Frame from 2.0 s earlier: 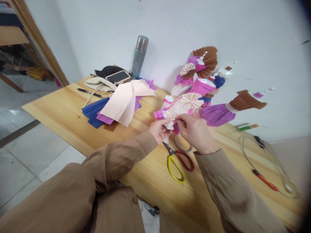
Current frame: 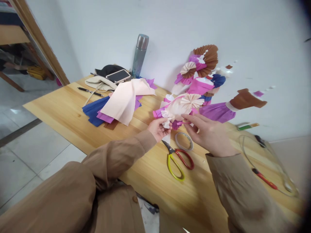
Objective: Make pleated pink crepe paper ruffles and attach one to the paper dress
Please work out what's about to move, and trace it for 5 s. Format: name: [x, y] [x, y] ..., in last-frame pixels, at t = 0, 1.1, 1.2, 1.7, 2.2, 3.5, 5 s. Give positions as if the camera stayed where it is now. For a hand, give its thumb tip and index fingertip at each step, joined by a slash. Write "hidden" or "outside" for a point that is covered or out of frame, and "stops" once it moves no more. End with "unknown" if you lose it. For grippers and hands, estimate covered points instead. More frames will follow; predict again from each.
left hand: [168, 120]/[172, 119] [169, 124]/[171, 125] [169, 124]/[172, 125] [173, 134]/[176, 129] [166, 127]/[167, 122] [170, 115]/[169, 117] [171, 115]/[169, 115]
right hand: [187, 123]/[181, 117] [205, 124]/[208, 114] [207, 122]/[207, 115] [171, 124]/[172, 125] [172, 122]/[175, 129] [168, 128]/[172, 129] [176, 122]/[175, 123]

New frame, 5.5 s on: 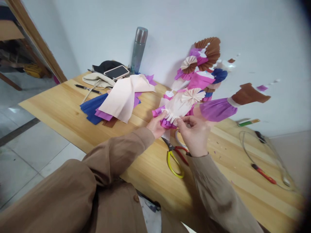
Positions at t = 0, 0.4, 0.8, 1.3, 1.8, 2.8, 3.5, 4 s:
pink and cream paper dress on mini mannequin: [185, 100] [184, 99] [183, 99] [182, 99] [182, 99] [182, 100] [182, 99] [169, 91]
right hand: [178, 119]/[177, 123] [182, 119]/[182, 120] [181, 120]/[182, 118] [181, 120]/[184, 116] [183, 118]/[186, 116] [179, 117]/[183, 119] [202, 104]/[203, 104] [190, 76]/[194, 62]

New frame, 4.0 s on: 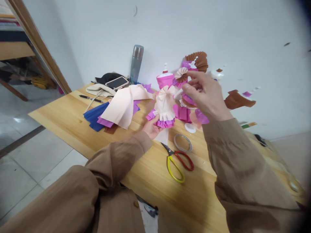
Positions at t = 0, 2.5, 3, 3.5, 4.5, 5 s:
pink and cream paper dress on mini mannequin: [165, 98] [176, 96] [172, 96] [165, 95] stops
left hand: [159, 114]/[161, 111] [161, 109]/[160, 103] [161, 108]/[159, 102] [152, 105]/[155, 101] [150, 103]/[153, 99] [156, 109]/[152, 99]

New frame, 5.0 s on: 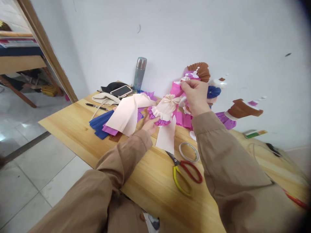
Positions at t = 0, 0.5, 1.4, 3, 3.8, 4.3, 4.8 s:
left hand: [161, 117]/[156, 107] [164, 122]/[161, 111] [154, 113]/[157, 110] [147, 120]/[150, 121] [158, 107]/[157, 105] [151, 117]/[154, 116] [150, 106]/[153, 106]

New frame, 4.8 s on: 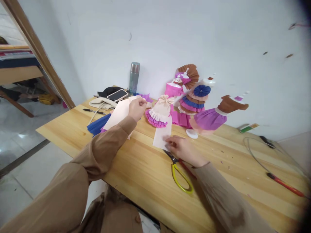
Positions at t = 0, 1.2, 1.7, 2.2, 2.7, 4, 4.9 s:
pale pink crepe paper strip: [162, 135] [173, 140] [172, 141] [197, 150] [228, 163] [197, 194] [190, 182]
roll of white tape: [186, 150] [186, 150] [186, 150] [186, 150] hidden [183, 139] [182, 134]
scissors with red and yellow handles: [181, 170] [181, 170] [181, 170] [181, 170] [181, 170] [181, 170] [181, 154]
left hand: [145, 107]/[148, 107] [173, 146]/[172, 144] [178, 142]/[175, 136] [174, 146]/[176, 148] unknown
right hand: [168, 144]/[166, 143] [183, 149]/[178, 143] [180, 148]/[184, 151] unknown

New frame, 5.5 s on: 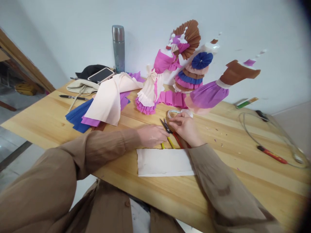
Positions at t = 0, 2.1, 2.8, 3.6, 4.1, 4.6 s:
pale pink crepe paper strip: [167, 162] [167, 162] [167, 167] [179, 144] [190, 127] [196, 122]
roll of white tape: [174, 115] [179, 119] [173, 124] [154, 130] [158, 129] [158, 127]
left hand: [163, 141]/[162, 145] [176, 120]/[175, 123] [169, 129]/[167, 131] [153, 136]/[155, 136] stops

